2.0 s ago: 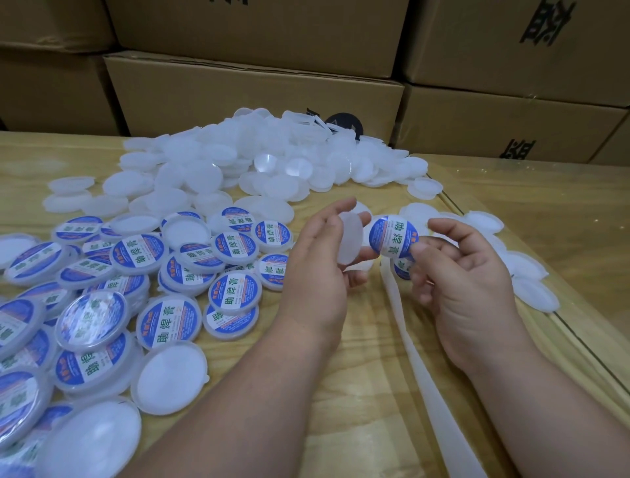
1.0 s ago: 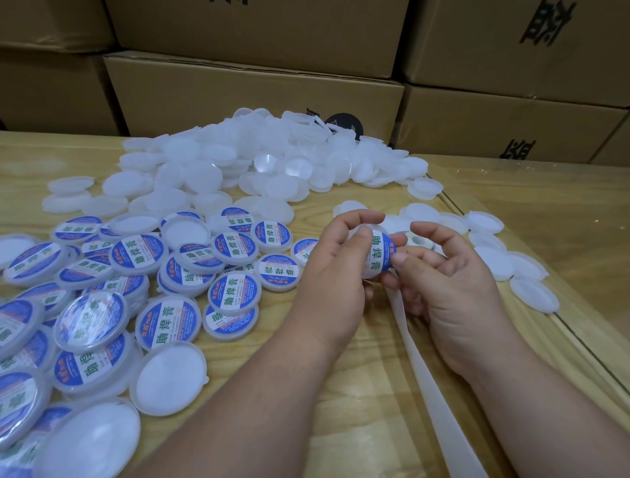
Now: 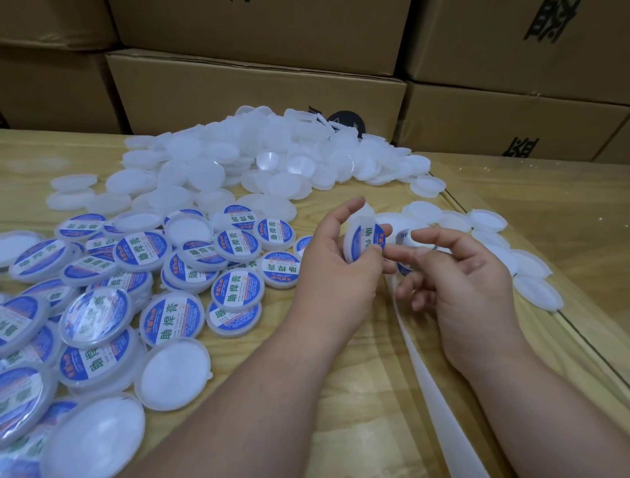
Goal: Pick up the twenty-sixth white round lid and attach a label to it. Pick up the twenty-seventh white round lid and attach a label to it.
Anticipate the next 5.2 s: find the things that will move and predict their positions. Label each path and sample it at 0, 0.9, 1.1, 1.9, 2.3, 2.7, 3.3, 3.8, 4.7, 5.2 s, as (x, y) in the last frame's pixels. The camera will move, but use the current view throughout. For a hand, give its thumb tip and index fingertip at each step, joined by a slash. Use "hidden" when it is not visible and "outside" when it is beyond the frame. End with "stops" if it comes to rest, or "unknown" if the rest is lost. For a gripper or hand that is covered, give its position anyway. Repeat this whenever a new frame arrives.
white round lid: (362, 241) (316, 224) (268, 223) (287, 263) stops
white round lid: (362, 258) (362, 258) (362, 258) (374, 261) (380, 263) (358, 249) (367, 254) (357, 249) (317, 234) (334, 240)
round blue printed label: (366, 241) (328, 218) (280, 219) hidden hidden hidden hidden hidden hidden hidden
round blue printed label: hidden hidden hidden hidden hidden hidden hidden hidden (365, 233) (381, 242)
left hand: (376, 245)/(367, 200) (351, 213)/(360, 227) (271, 209)/(318, 198) (392, 284)/(392, 242) (391, 265)/(384, 230) (393, 237)/(382, 236) (395, 255)/(387, 241) (375, 256)/(381, 237) (344, 240)/(345, 219) (361, 244)/(368, 225)
right hand: (415, 253)/(411, 239) (430, 259)/(421, 249) (429, 257)/(421, 250) (427, 252)/(418, 259) (409, 271)/(403, 262) (412, 281)/(385, 264) (392, 273)/(385, 269) (413, 285)/(386, 258) (416, 269)/(409, 247) (402, 268)/(389, 247)

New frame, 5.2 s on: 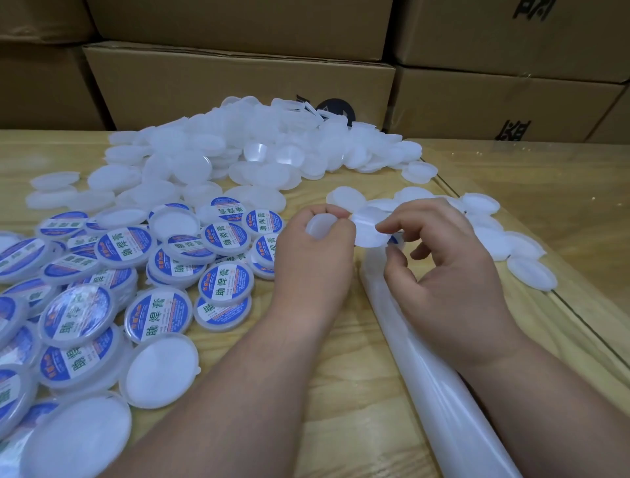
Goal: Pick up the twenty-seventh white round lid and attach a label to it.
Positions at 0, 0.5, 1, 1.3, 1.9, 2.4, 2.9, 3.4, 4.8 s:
white round lid: (321, 227) (350, 242) (349, 233) (355, 234) (355, 236) (348, 227) (327, 218) (300, 199) (301, 220)
label roll with white backing strip: (394, 241) (394, 241) (394, 241) (394, 241) (394, 241) (394, 241) (394, 241) (394, 241) (411, 238)
round blue printed label: (369, 227) (381, 225) (372, 234) (364, 237) (363, 239) (354, 230) (331, 221) (305, 201) hidden
left hand: (349, 230)/(356, 209) (340, 213)/(365, 219) (327, 211)/(370, 208) (349, 228)/(378, 212) (350, 232)/(379, 209) (360, 244)/(368, 203) (357, 209)/(349, 192) (325, 199)/(337, 227) (360, 249)/(388, 213)
right hand: (392, 252)/(377, 231) (396, 242)/(398, 227) (388, 235)/(392, 235) (384, 239)/(389, 227) (381, 240)/(390, 230) (396, 230)/(398, 231) (425, 225)/(418, 225) (432, 223)/(424, 228) (407, 274)/(390, 258)

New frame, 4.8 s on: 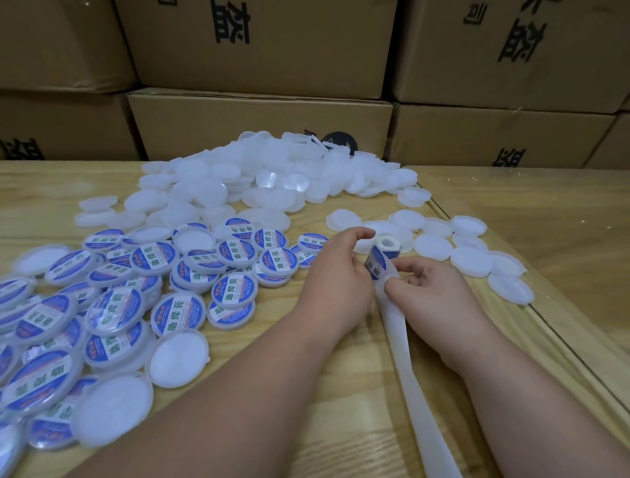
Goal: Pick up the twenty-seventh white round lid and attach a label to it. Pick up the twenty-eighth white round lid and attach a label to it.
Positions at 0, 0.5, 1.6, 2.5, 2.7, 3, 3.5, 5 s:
white round lid: hidden hidden hidden (322, 321) (320, 311) (325, 306) (334, 295) hidden
white round lid: hidden hidden (364, 274) (345, 294) stops
white round lid: (344, 220) (352, 221) hidden (318, 269) stops
label roll with white backing strip: (386, 252) (389, 260) (399, 267) (395, 273) (401, 272) (403, 273) (395, 275) (352, 280)
round blue printed label: hidden hidden hidden hidden hidden hidden (374, 283) (350, 263)
left hand: (350, 264)/(374, 232) (358, 222)/(352, 196) (382, 275)/(363, 248) (333, 326)/(332, 270) (337, 314)/(331, 265) (320, 261)/(331, 247) (371, 297)/(370, 268) (314, 256)/(341, 249)
right hand: (389, 285)/(373, 271) (397, 300)/(365, 274) (383, 285)/(396, 309) (392, 302)/(404, 313) (396, 301)/(402, 309) (386, 289)/(388, 303) (377, 286)/(370, 300) (367, 273)/(365, 250)

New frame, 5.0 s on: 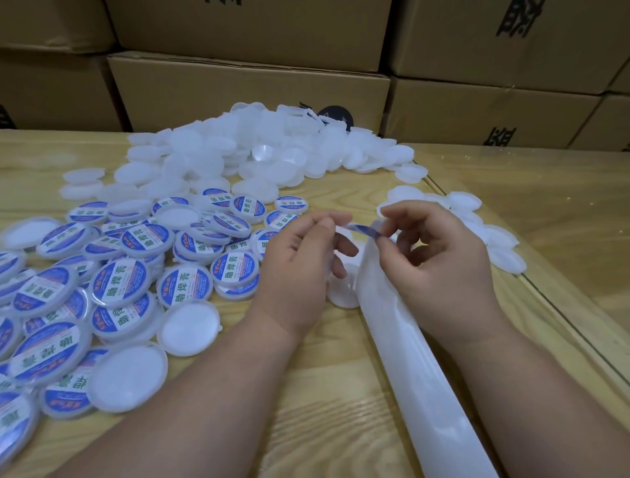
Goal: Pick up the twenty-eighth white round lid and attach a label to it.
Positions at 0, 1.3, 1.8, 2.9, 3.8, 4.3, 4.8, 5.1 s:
white round lid: hidden (340, 251) (330, 242) (318, 229) (229, 229) (230, 238) stops
white round lid: (345, 290) (345, 290) (345, 290) (345, 290) (345, 290) (362, 285) (343, 259) (331, 241)
label roll with white backing strip: (386, 232) (386, 232) (386, 232) (386, 232) (395, 234) (400, 234) (399, 233) (395, 228)
round blue printed label: (362, 231) (345, 252) (334, 243) (321, 230) hidden hidden hidden hidden
left hand: (327, 224)/(353, 217) (329, 252)/(358, 227) (338, 252)/(354, 218) (313, 197)/(339, 243) (278, 208)/(289, 202) (371, 302)/(382, 236) (345, 224)/(364, 227) (363, 241)/(356, 234)
right hand: (378, 241)/(379, 217) (363, 252)/(368, 229) (372, 244)/(373, 234) (405, 234)/(396, 230) (395, 234)/(393, 264) (382, 252)/(387, 269) (388, 261)/(379, 259) (375, 261)/(364, 246)

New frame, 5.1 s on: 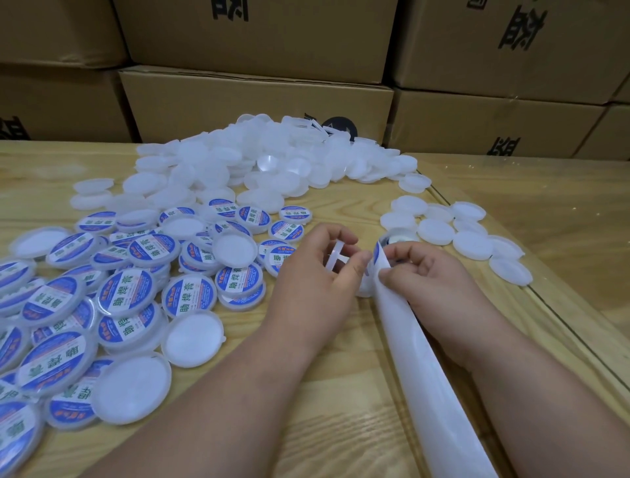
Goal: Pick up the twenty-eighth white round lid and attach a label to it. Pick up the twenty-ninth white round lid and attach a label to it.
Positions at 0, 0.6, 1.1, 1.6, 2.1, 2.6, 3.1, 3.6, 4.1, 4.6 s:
white round lid: (335, 256) (335, 259) (338, 260) (302, 243) (304, 244) (312, 246) (316, 246) (330, 257) (336, 252) (346, 256)
label roll with white backing strip: (399, 241) (398, 243) (395, 240) (384, 234) (384, 250) stops
round blue printed label: hidden hidden hidden (335, 246) (345, 241) (353, 245) (358, 245) (386, 228) (358, 255) (352, 258)
left hand: (367, 253)/(359, 246) (367, 254)/(364, 248) (368, 260)/(367, 249) (317, 244)/(329, 222) (321, 248)/(337, 233) (329, 251)/(347, 240) (336, 245)/(354, 241) (321, 245)/(337, 232) (328, 255)/(358, 227) (340, 261)/(372, 229)
right hand: (379, 273)/(368, 258) (374, 276)/(364, 262) (376, 279)/(361, 271) (396, 281)/(372, 251) (392, 256)/(392, 234) (380, 262)/(361, 238) (381, 259)/(369, 239) (407, 239)/(410, 216) (379, 255)/(383, 229) (371, 259)/(379, 233)

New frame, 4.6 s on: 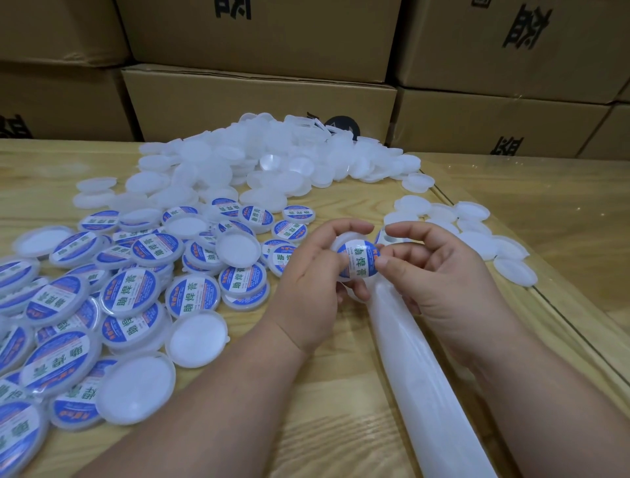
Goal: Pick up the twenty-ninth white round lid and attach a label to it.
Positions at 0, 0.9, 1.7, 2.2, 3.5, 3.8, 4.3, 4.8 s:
white round lid: (351, 256) (348, 253) (337, 248) (314, 213) (216, 238) stops
white round lid: (355, 281) (355, 281) (355, 281) (355, 281) (368, 279) (365, 282) (345, 263) (356, 264)
round blue printed label: (357, 258) (350, 253) (338, 247) (315, 213) hidden hidden hidden hidden
left hand: (345, 261)/(378, 229) (354, 276)/(374, 229) (358, 227)/(359, 229) (339, 222)/(351, 220) (371, 294)/(379, 240) (380, 292)/(373, 238) (377, 245)/(369, 255) (383, 267)/(377, 251)
right hand: (377, 259)/(384, 233) (388, 247)/(393, 236) (427, 237)/(409, 237) (428, 235)/(410, 234) (385, 253)/(389, 266) (405, 272)/(389, 245) (413, 280)/(381, 260) (386, 277)/(372, 275)

